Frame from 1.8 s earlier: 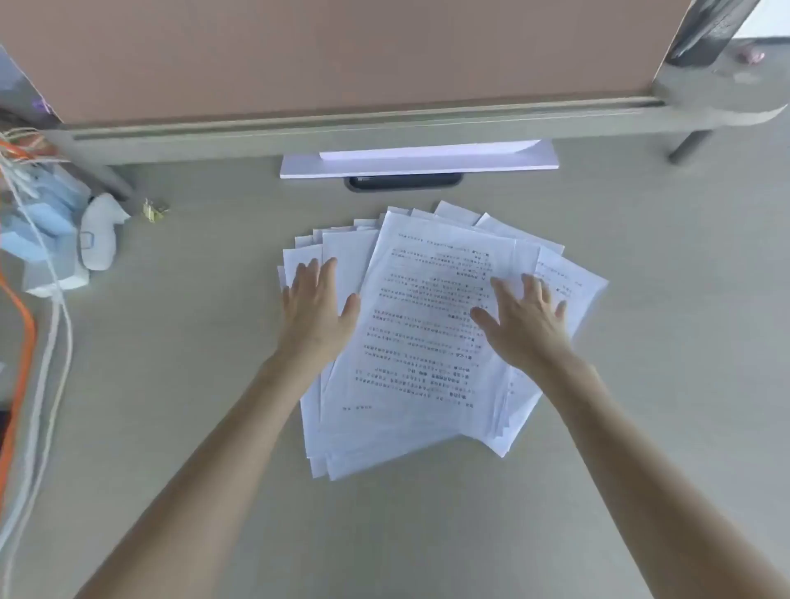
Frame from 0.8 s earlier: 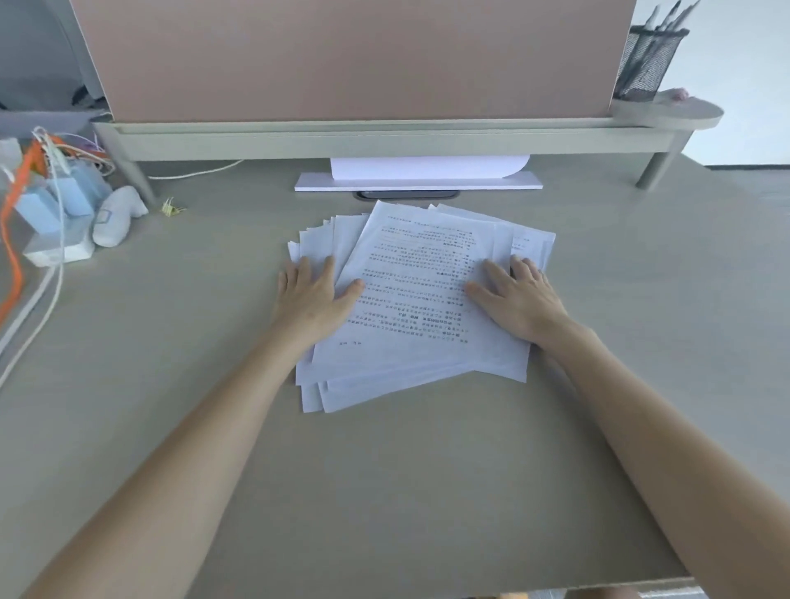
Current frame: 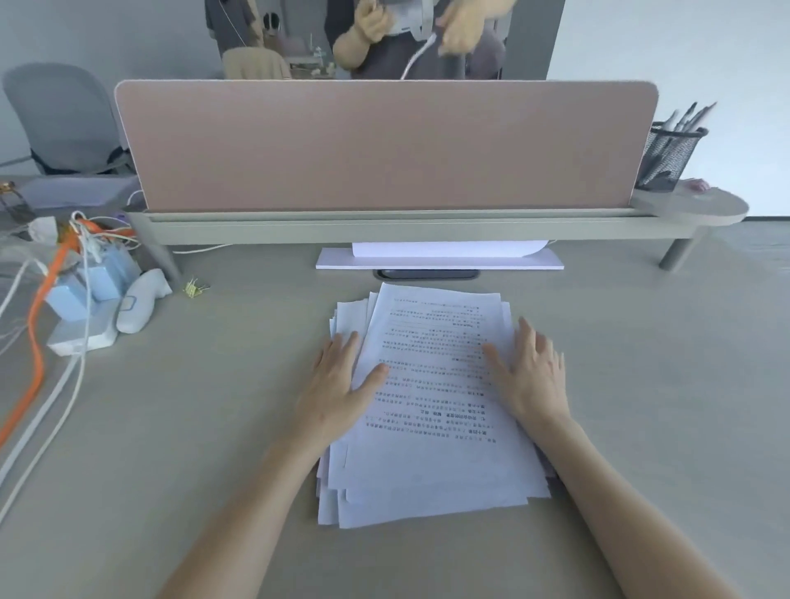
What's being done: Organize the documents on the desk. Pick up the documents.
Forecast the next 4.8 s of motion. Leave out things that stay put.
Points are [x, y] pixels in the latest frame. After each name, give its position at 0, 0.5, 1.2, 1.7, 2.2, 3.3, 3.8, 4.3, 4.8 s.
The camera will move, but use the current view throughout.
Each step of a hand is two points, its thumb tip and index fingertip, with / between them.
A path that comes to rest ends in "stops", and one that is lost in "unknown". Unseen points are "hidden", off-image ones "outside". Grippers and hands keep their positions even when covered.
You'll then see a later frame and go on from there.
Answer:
stack of printed white documents: [430, 398] [424, 396] [417, 399] [417, 369] [450, 251] [434, 306] [434, 302] [438, 298] [441, 292]
left hand: [383, 364]/[359, 332] [363, 353]/[344, 336] [366, 358]/[362, 349] [368, 345]/[365, 322] [365, 273]/[378, 262] [388, 293]/[379, 280] [387, 313]/[387, 300] [393, 330]/[395, 330] [401, 337]/[401, 336]
right hand: [486, 347]/[515, 328] [497, 349]/[496, 343] [487, 356]/[479, 348] [479, 347]/[477, 334] [536, 277]/[534, 247] [507, 249]/[510, 229] [506, 281]/[502, 258] [503, 292]/[503, 278] [505, 320]/[501, 309]

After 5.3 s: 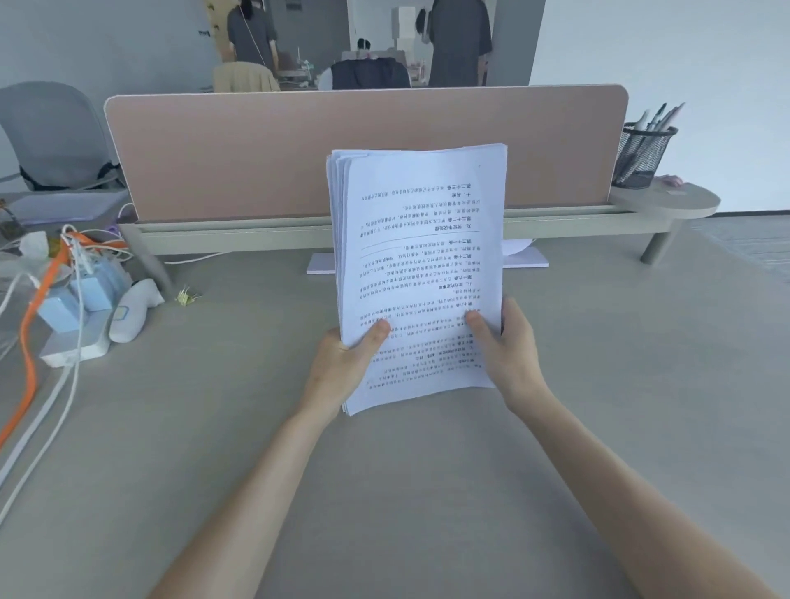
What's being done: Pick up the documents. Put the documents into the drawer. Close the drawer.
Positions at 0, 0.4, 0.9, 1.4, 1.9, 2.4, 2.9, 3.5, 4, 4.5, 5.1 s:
stack of printed white documents: [420, 279] [442, 323] [597, 454] outside outside outside outside outside outside stops
left hand: [388, 319]/[393, 326] [397, 330]/[413, 339] [539, 466]/[554, 472] outside outside outside outside outside outside outside outside
right hand: [473, 312]/[474, 313] [518, 340]/[520, 356] [722, 501]/[691, 494] outside outside outside outside outside unknown

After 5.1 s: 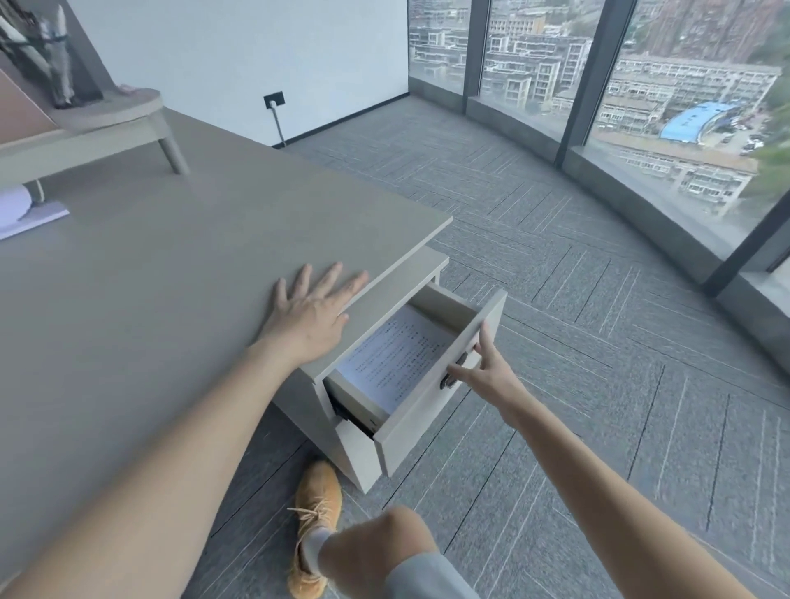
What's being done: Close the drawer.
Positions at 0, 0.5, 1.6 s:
light grey drawer with black lock: [413, 368] [385, 346] [376, 330]
right hand: [446, 368]/[481, 322] [392, 348]/[430, 296] [379, 331]/[417, 288]

